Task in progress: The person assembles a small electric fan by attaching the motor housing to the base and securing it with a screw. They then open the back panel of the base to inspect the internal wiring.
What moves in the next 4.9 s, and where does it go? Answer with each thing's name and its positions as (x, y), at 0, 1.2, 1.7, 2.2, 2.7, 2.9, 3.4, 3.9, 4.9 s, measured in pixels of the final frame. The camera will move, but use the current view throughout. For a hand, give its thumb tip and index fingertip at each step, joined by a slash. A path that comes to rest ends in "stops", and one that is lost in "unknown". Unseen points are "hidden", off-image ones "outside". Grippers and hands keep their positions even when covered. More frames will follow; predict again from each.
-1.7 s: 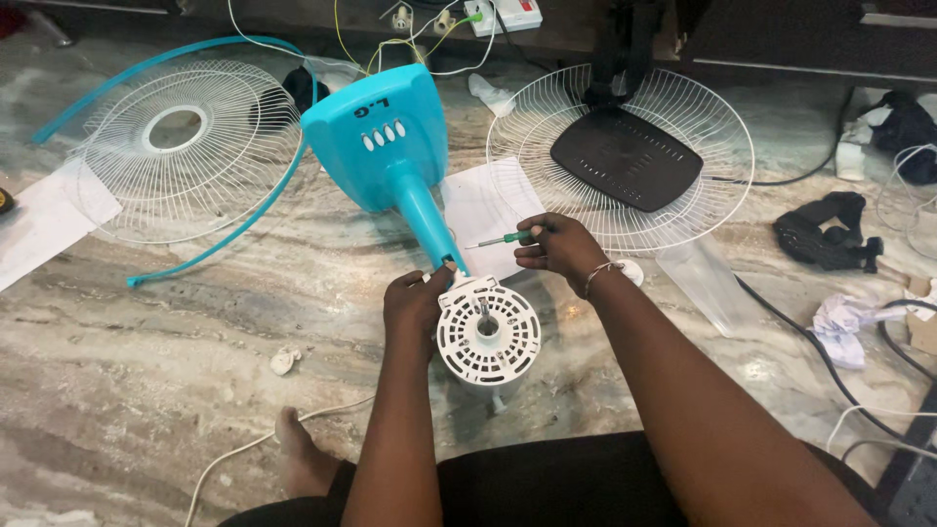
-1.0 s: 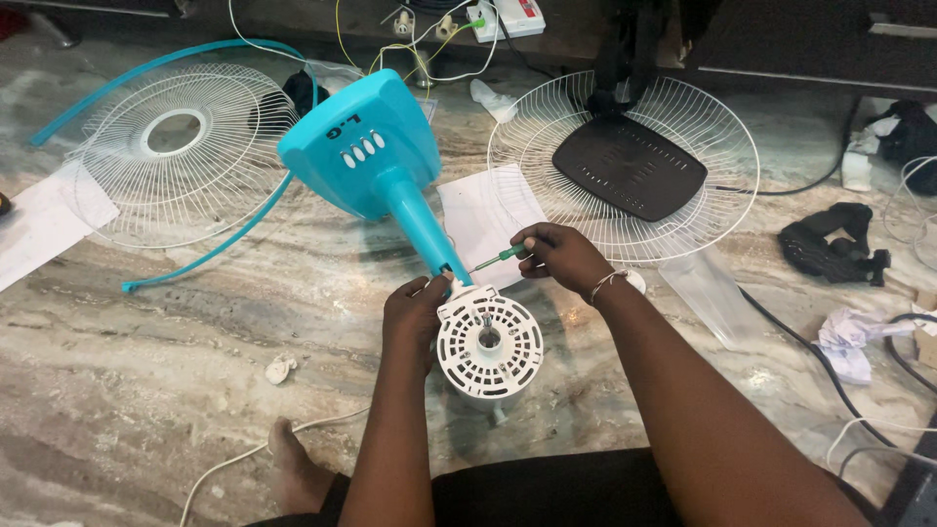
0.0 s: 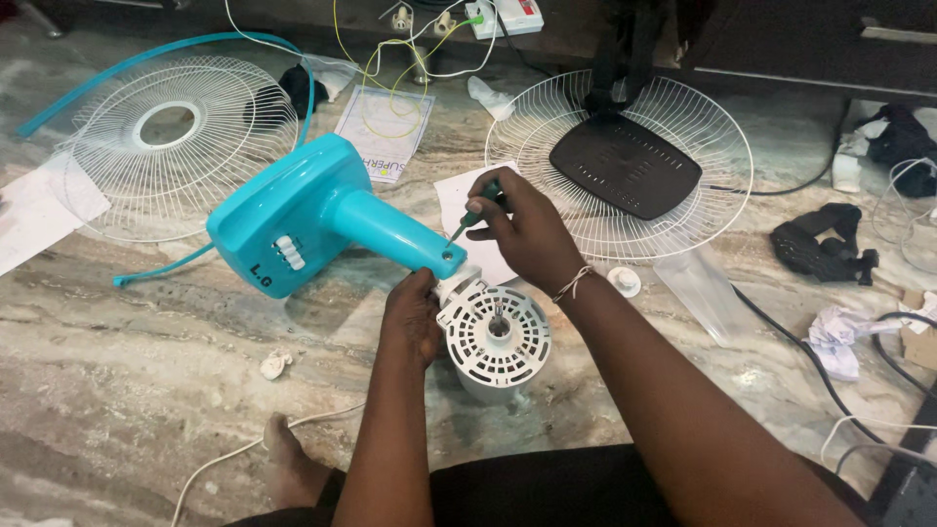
turquoise fan base with white motor: (381, 228) (383, 226) (381, 226) (382, 222) (391, 217) (391, 218) (404, 216) (404, 215) (422, 214)
green screwdriver: (468, 218) (443, 222) (447, 230) (434, 220) (451, 243) (452, 242) (471, 236) (522, 222) hidden
left hand: (432, 268)/(450, 262) (435, 264)/(444, 263) (435, 273)/(444, 264) (434, 267)/(438, 270) (439, 263)/(440, 275) (440, 263)/(447, 268) (426, 273)/(438, 277) (442, 293)/(426, 272) (441, 294)/(424, 274)
right hand: (470, 205)/(474, 202) (437, 229)/(423, 184) (436, 235)/(433, 206) (432, 230)/(413, 184) (439, 237)/(426, 210) (446, 234)/(434, 208) (465, 224)/(462, 198) (529, 190)/(533, 171) (451, 268)/(483, 282)

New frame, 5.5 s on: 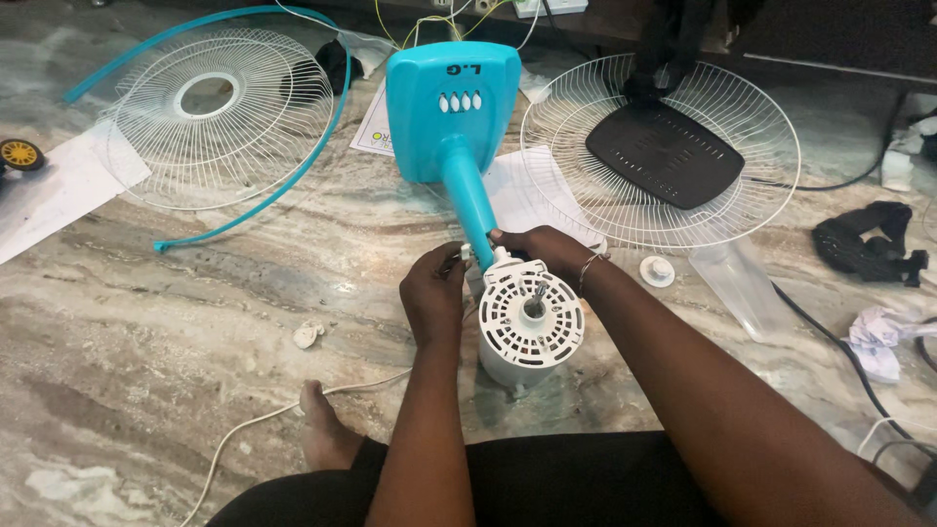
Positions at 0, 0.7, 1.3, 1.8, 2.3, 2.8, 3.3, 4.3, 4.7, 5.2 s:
turquoise fan base with white motor: (466, 187) (461, 187) (459, 184) (460, 183) (469, 178) (480, 175) (469, 177) stops
white wing-head screw: (466, 252) (461, 252) (458, 253) (454, 248) (470, 237) (478, 236) (482, 230) (479, 226) stops
left hand: (464, 263)/(456, 243) (457, 254)/(457, 259) (459, 261)/(455, 244) (456, 254)/(441, 239) (470, 251)/(456, 227) (476, 241)/(474, 213) (488, 233)/(482, 226) (477, 239)/(470, 209) (485, 240)/(462, 228) (489, 238)/(461, 225)
right hand: (491, 235)/(493, 265) (485, 236)/(493, 269) (486, 235)/(489, 267) (486, 234)/(489, 267) (500, 232)/(492, 260) (511, 230)/(502, 256) (510, 232)/(500, 256) (513, 227)/(499, 250) (526, 242)/(520, 257) (535, 239)/(533, 238)

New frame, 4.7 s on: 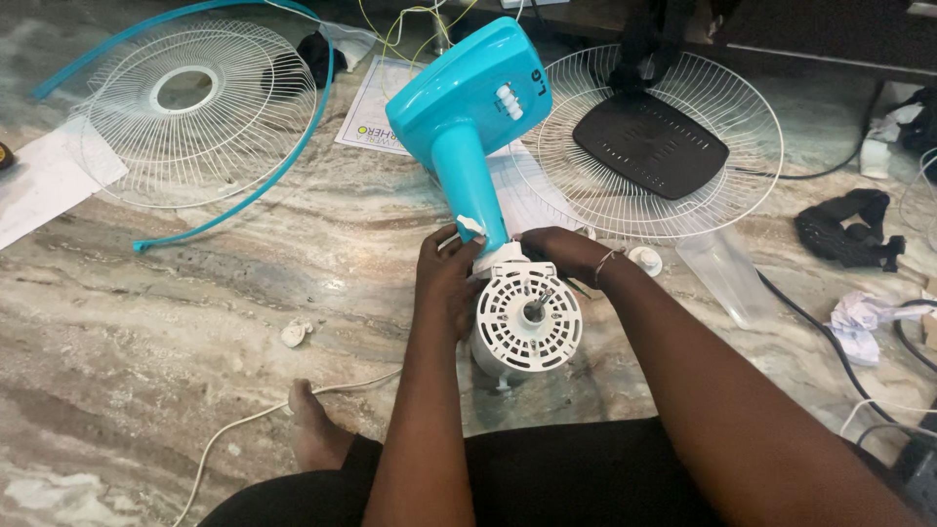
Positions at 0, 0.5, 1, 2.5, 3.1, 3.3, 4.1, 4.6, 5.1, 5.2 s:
white wing-head screw: (470, 224) (474, 224) (470, 228) (484, 216) (492, 213) stops
left hand: (480, 242)/(456, 229) (485, 240)/(455, 226) (485, 236)/(457, 224) (496, 241)/(461, 219) (503, 240)/(465, 218) stops
right hand: (521, 243)/(515, 258) (531, 240)/(528, 239) (483, 238)/(459, 226) (498, 236)/(481, 206) (494, 222)/(489, 200) (498, 220)/(506, 216) (495, 223)/(507, 213) (512, 218)/(534, 228) (505, 225)/(507, 188) (509, 219)/(501, 183)

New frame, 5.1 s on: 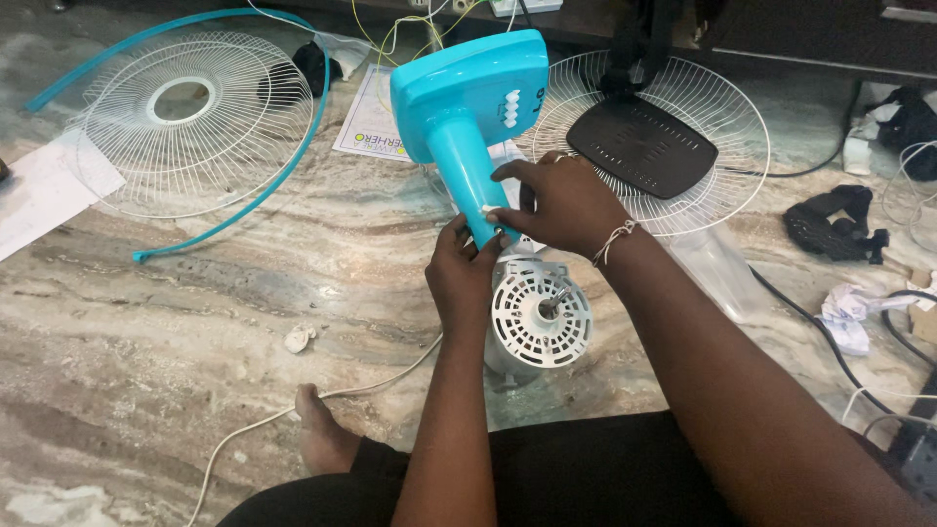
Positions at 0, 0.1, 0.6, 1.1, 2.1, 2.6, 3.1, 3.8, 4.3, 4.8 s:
turquoise fan base with white motor: (464, 161) (463, 160) (462, 160) (461, 161) (462, 158) (464, 159) (468, 156) (486, 150) (486, 150) (475, 149)
white wing-head screw: (492, 211) (493, 211) (493, 215) (491, 216) (497, 210) (503, 212) (503, 204) (515, 202) (515, 204) (503, 200)
left hand: (503, 236)/(468, 213) (504, 236)/(467, 215) (505, 239)/(469, 215) (504, 238)/(465, 217) (503, 236)/(469, 214) (500, 238)/(467, 212) (510, 237)/(467, 214) (506, 241)/(494, 221) (499, 242)/(494, 221) (497, 245)/(481, 228)
right hand: (504, 223)/(505, 186) (508, 217)/(499, 180) (508, 212)/(510, 185) (512, 218)/(484, 182) (492, 189)/(527, 229) (494, 223)/(502, 209) (498, 217)/(514, 208) (515, 213)/(522, 196) (519, 212)/(514, 189) (506, 206)/(528, 217)

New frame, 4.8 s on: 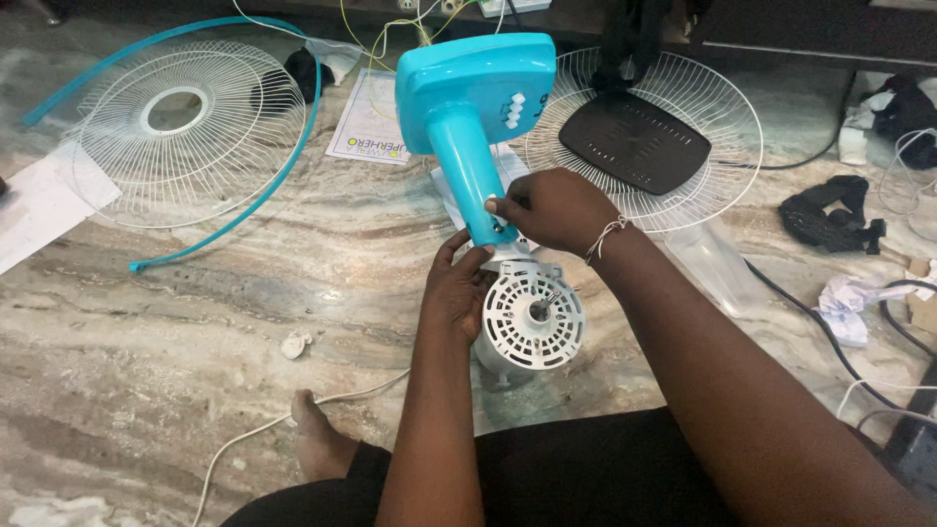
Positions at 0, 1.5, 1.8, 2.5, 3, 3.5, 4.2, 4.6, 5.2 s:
turquoise fan base with white motor: (464, 155) (472, 158) (471, 158) (465, 158) (475, 158) (471, 160) (471, 162) (467, 167) (454, 182)
white wing-head screw: (493, 205) (494, 206) (497, 208) (482, 219) (499, 217) (489, 223) (499, 219) (492, 219) (472, 228)
left hand: (489, 250)/(473, 233) (490, 250)/(474, 232) (489, 250)/(472, 232) (487, 252)/(469, 234) (492, 252)/(473, 232) (489, 254)/(471, 235) (490, 258)/(472, 236) (479, 257)/(475, 240) (458, 256)/(469, 257)
right hand: (496, 211)/(519, 221) (498, 213)/(511, 180) (500, 211)/(498, 200) (482, 226)/(504, 213) (497, 199)/(511, 233) (486, 227)/(503, 210) (503, 206)/(520, 228) (513, 209)/(536, 243) (488, 245)/(507, 264)

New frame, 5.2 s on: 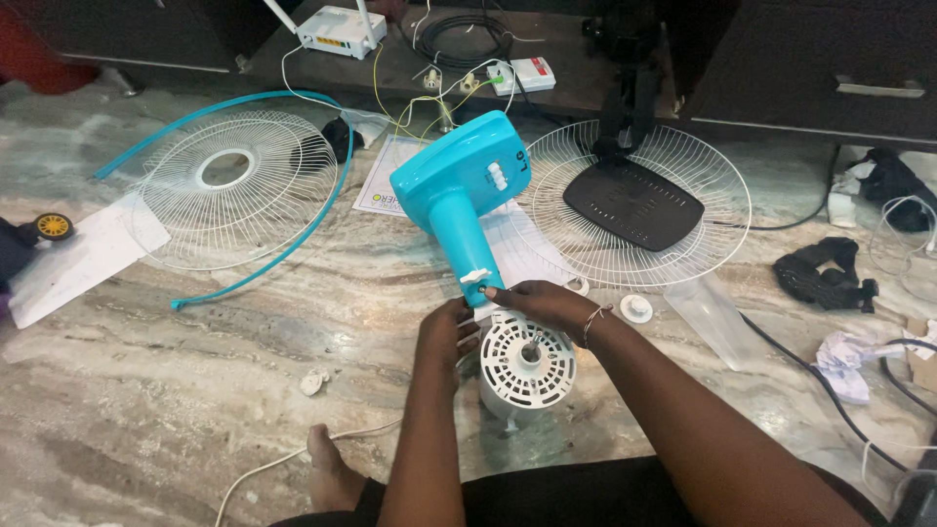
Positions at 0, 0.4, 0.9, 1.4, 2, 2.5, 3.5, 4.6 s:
turquoise fan base with white motor: (458, 233) (455, 233) (451, 230) (422, 251) (387, 304) (398, 295) (358, 278) (465, 241)
white wing-head screw: (474, 275) (467, 277) (464, 275) (452, 308) (451, 351) (472, 333) (433, 265) hidden
left hand: (461, 302)/(472, 302) (392, 243)/(386, 238) (436, 195)/(404, 157) (383, 219)/(341, 204) (330, 299)/(290, 300) (346, 309)/(311, 300) (339, 317)/(314, 330) (549, 355)/(514, 313)
right hand: (488, 293)/(507, 310) (486, 301)/(517, 293) (496, 398)/(536, 268) (524, 410)/(541, 344) (558, 369)/(554, 334) (571, 331)/(566, 298) (480, 202)/(470, 181) (507, 299)/(504, 274)

